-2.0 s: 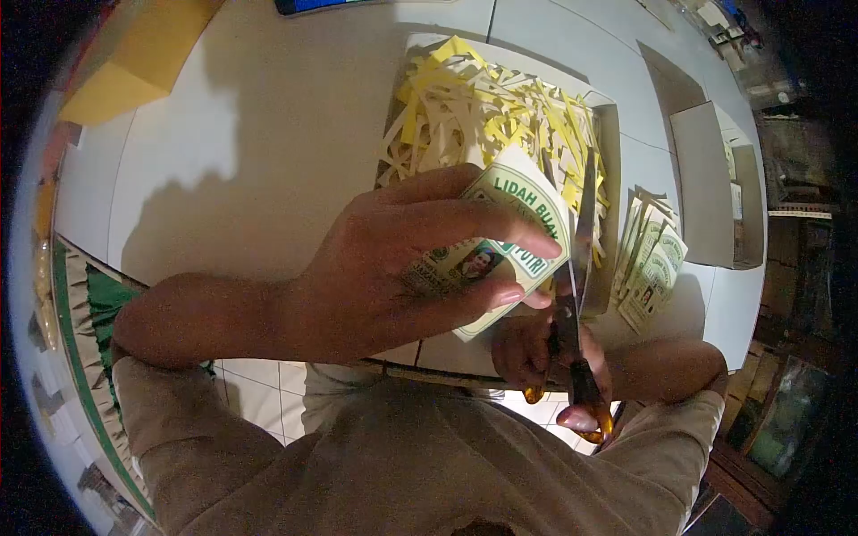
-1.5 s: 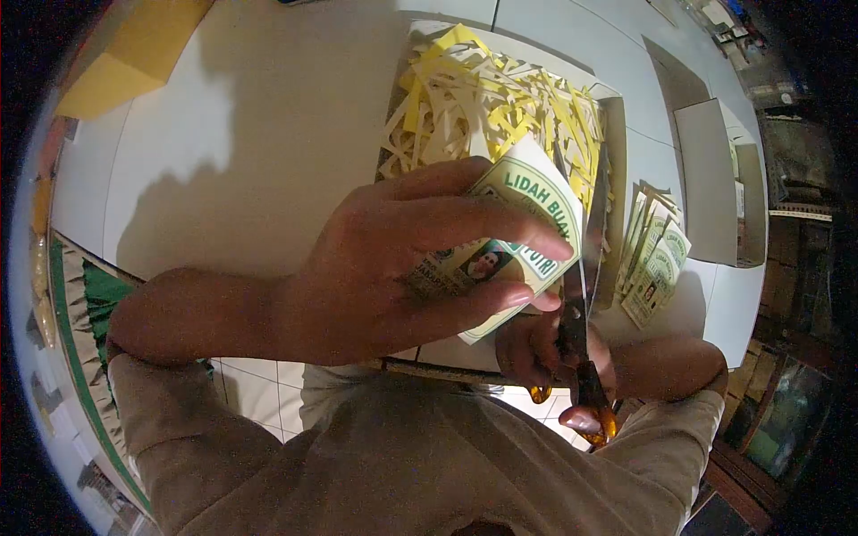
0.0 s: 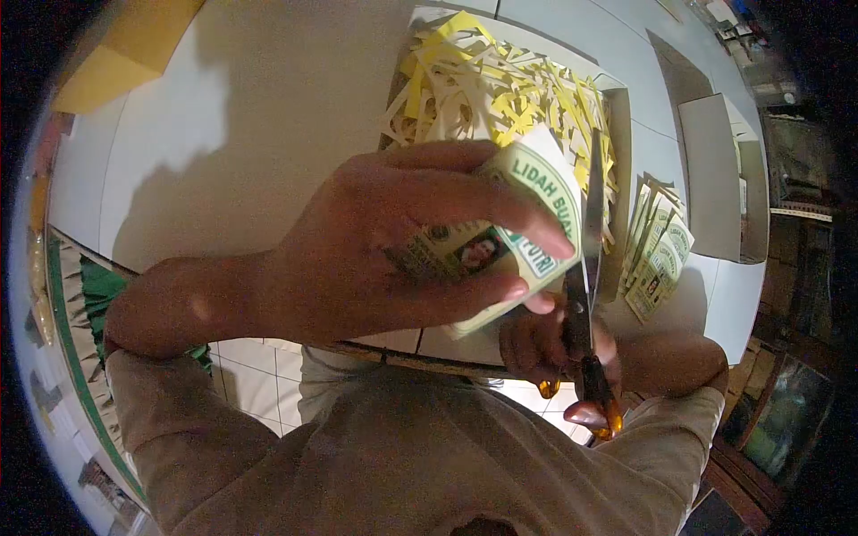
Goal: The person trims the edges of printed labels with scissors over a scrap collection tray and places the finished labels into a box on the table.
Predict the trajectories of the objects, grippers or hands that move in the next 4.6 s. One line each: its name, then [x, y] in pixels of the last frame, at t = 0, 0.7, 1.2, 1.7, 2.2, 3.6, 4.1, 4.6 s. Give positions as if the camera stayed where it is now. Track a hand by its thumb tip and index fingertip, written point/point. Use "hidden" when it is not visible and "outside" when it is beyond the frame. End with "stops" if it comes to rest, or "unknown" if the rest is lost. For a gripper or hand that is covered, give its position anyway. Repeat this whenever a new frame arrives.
scissors with amber handles: [582, 311] [583, 319] [582, 317] [579, 316] [576, 314] [569, 309] [563, 309] [561, 309]
green and cream printed label: [499, 236] [501, 252] [502, 255] [496, 259] [491, 262] [477, 274] [471, 278] [469, 284]
left hand: [513, 300]/[541, 242] [512, 314]/[542, 264] [519, 319]/[547, 270] unknown
right hand: [532, 422]/[546, 373] [545, 434]/[563, 390] [545, 426]/[558, 380] [541, 410]/[514, 324] [549, 424]/[562, 374] [549, 421]/[542, 375] [548, 421]/[548, 371] [553, 420]/[552, 371]

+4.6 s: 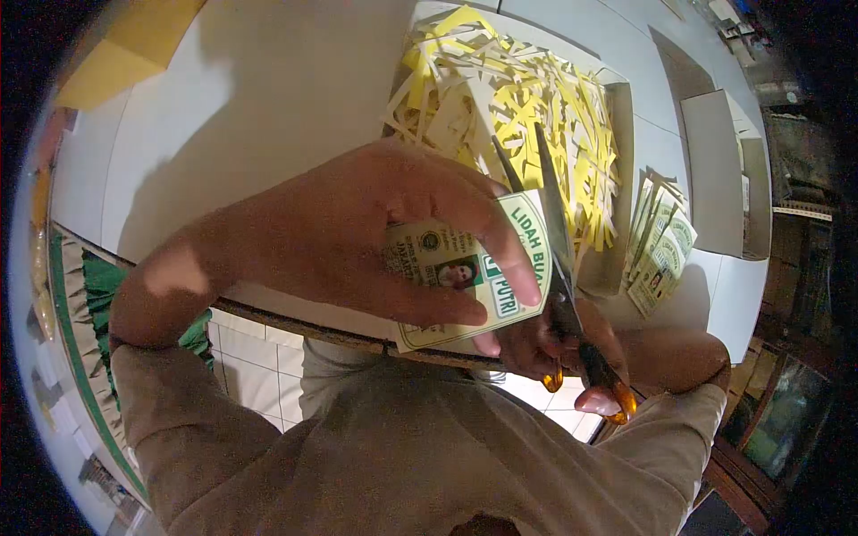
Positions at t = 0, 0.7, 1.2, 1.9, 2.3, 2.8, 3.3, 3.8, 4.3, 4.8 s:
scissors with amber handles: [563, 300] [561, 302] [559, 306] [555, 308] [555, 308] [550, 303] [547, 298] [568, 285] [573, 295] [565, 280]
green and cream printed label: [469, 271] [464, 278] [461, 284] [455, 287] [453, 286] [445, 281] [428, 265] [451, 193] [473, 154] [472, 105]
left hand: [493, 324]/[505, 293] [495, 334]/[505, 304] [481, 351]/[500, 310] [480, 353]/[499, 319] [488, 342]/[496, 314] [470, 354]/[489, 316] [438, 334]/[465, 299] [484, 247]/[492, 209] [482, 209]/[492, 128] [446, 99]/[447, 72]
right hand: [555, 413]/[554, 363] [564, 421]/[560, 362] [556, 414]/[554, 360] [554, 424]/[549, 371] [553, 423]/[548, 374] [547, 416]/[548, 369] [549, 407]/[552, 367] [582, 404]/[561, 347] [584, 408]/[555, 349] [569, 397]/[544, 338]

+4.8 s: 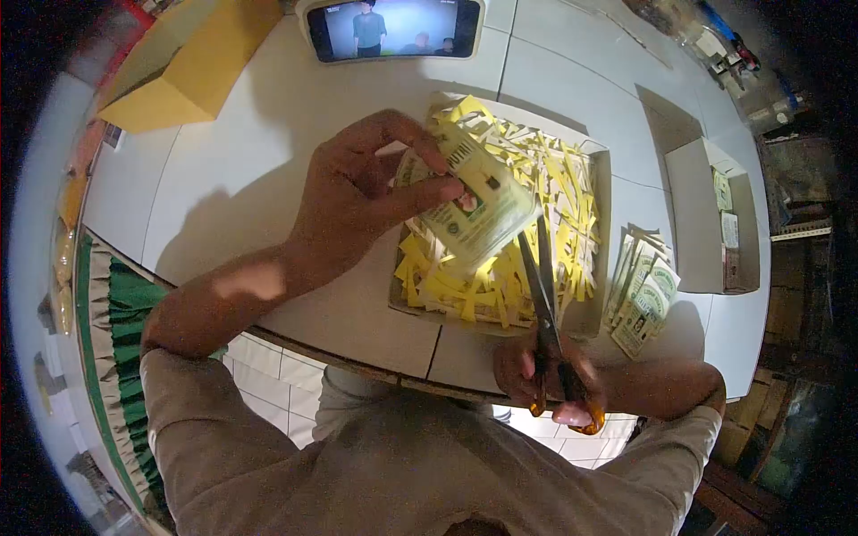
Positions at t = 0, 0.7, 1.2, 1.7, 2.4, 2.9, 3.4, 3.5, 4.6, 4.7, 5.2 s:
scissors with amber handles: [546, 324] [550, 338] [550, 332] [550, 330] [555, 333] [563, 337] [564, 334] [562, 334] [553, 336] stops
green and cream printed label: [466, 197] [479, 262] [478, 286] [481, 294] [494, 303] [506, 320] [502, 317] [494, 314] [467, 292] [468, 289] [468, 277]
left hand: [449, 192]/[450, 172] [488, 293]/[497, 254] [493, 333]/[515, 291] [499, 336]/[523, 286] [495, 340]/[533, 286] [492, 365]/[539, 305] [488, 353]/[535, 304] [482, 349]/[533, 302] [447, 326]/[475, 303] [447, 328]/[470, 301] [448, 309]/[468, 282]
right hand: [550, 419]/[528, 371] [530, 438]/[516, 374] [539, 428]/[527, 374] [542, 427]/[525, 375] [536, 421]/[527, 364] [527, 426]/[502, 340] [530, 431]/[511, 369] [526, 432]/[518, 374] [532, 438]/[530, 381] [539, 438]/[535, 379] [539, 445]/[532, 382]

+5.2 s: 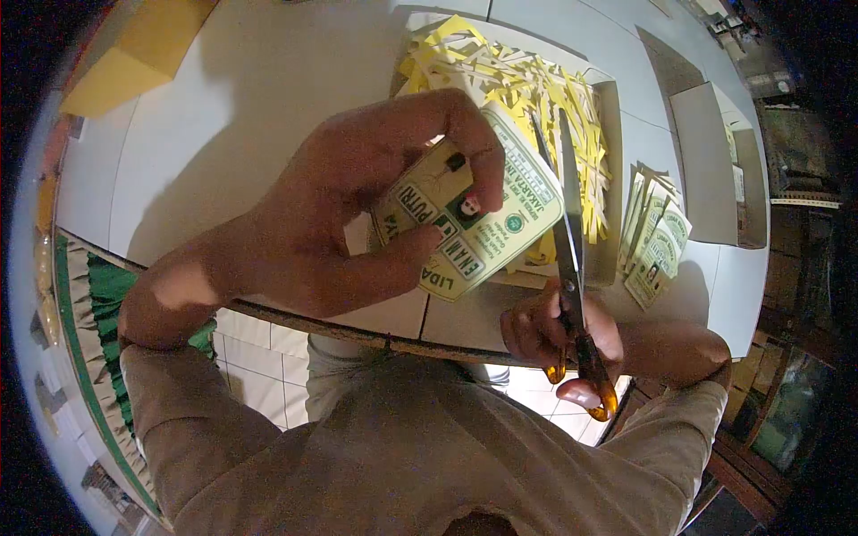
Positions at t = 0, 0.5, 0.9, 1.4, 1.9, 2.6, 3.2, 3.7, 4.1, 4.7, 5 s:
green and cream printed label: [466, 204] [468, 188] [470, 180] [475, 163] [487, 203] [483, 202] [480, 199] [487, 225] [487, 228] [495, 244] [495, 246]
left hand: [441, 249]/[467, 210] [469, 235]/[453, 173] [467, 215]/[467, 127] [474, 182]/[487, 80] [465, 224]/[508, 122] [471, 215]/[492, 106] [470, 217]/[496, 111] [471, 242]/[518, 151] [467, 246]/[518, 153] [479, 269]/[520, 175] [479, 268]/[524, 170]
right hand: [558, 416]/[547, 341] [553, 410]/[547, 343] [542, 406]/[548, 346] [534, 396]/[536, 337] [569, 413]/[560, 353] [555, 411]/[559, 352] [546, 410]/[554, 344] [550, 403]/[554, 338] [554, 403]/[558, 347] [552, 409]/[560, 359] [546, 404]/[550, 350]

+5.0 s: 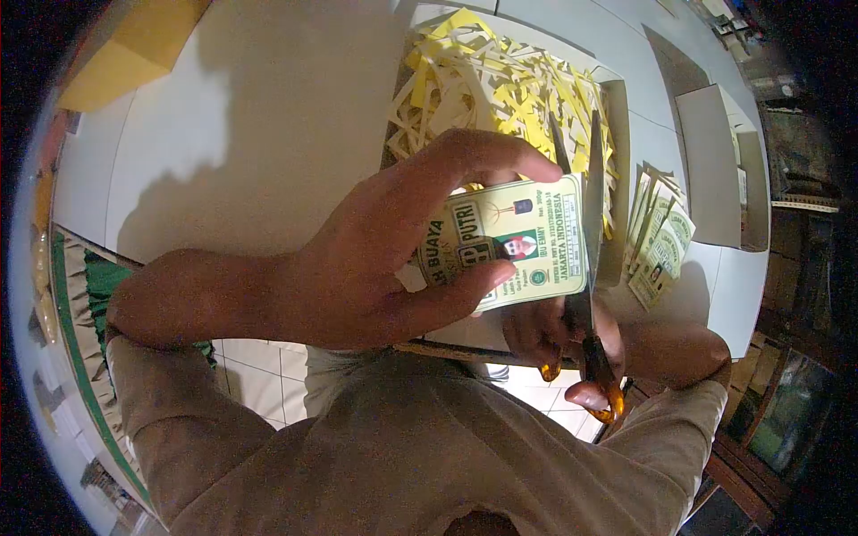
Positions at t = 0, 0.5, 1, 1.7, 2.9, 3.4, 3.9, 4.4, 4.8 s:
green and cream printed label: [505, 247] [501, 251] [502, 258] hidden [492, 241] [486, 231] [481, 206] [478, 191] [475, 178]
right hand: [551, 406]/[556, 351] [539, 398]/[546, 349] [548, 403]/[521, 319] [555, 410]/[534, 339] [569, 404]/[562, 339] [553, 399]/[556, 334] [559, 407]/[560, 340] stops

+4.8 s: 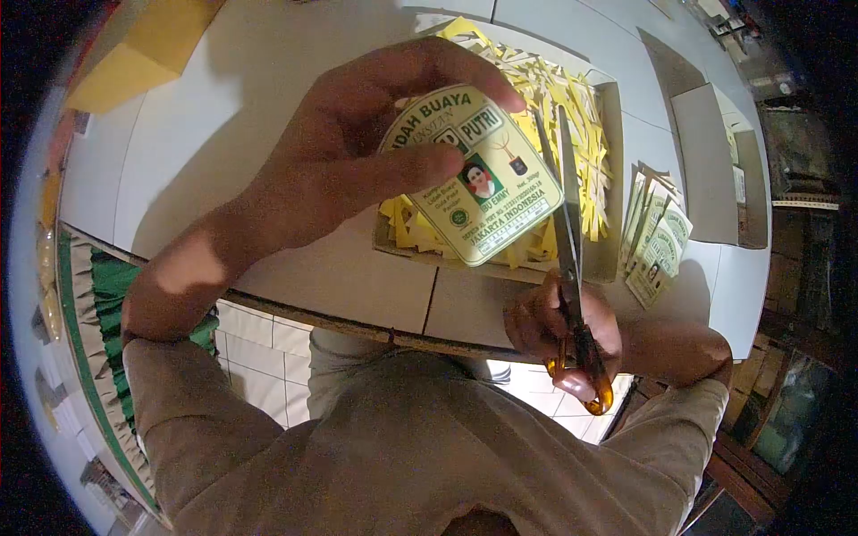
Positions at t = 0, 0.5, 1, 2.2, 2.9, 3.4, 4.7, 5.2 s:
scissors with amber handles: [568, 277] [572, 269] [531, 296] [570, 338] [497, 309] [553, 285] [581, 264] [588, 273]
green and cream printed label: [471, 174] [473, 165] [720, 95] [731, 147] [731, 147] [731, 147] hidden hidden
green and cream printed label: [660, 255] [660, 255] [660, 255] [660, 255] [747, 312] [591, 86] [515, 178] [527, 197]
left hand: [483, 170]/[497, 102] [473, 163]/[486, 89] [696, 32]/[740, 30] [733, 279]/[750, 257] [683, 269]/[706, 250] [629, 66]/[600, 84] [513, 222]/[551, 193] [525, 236]/[567, 206]
right hand: [559, 399]/[557, 336] [553, 379]/[549, 318] [521, 378]/[523, 341] [592, 389]/[548, 383] [510, 378]/[507, 342] [574, 389]/[538, 336] [569, 389]/[555, 323] [573, 396]/[567, 320]

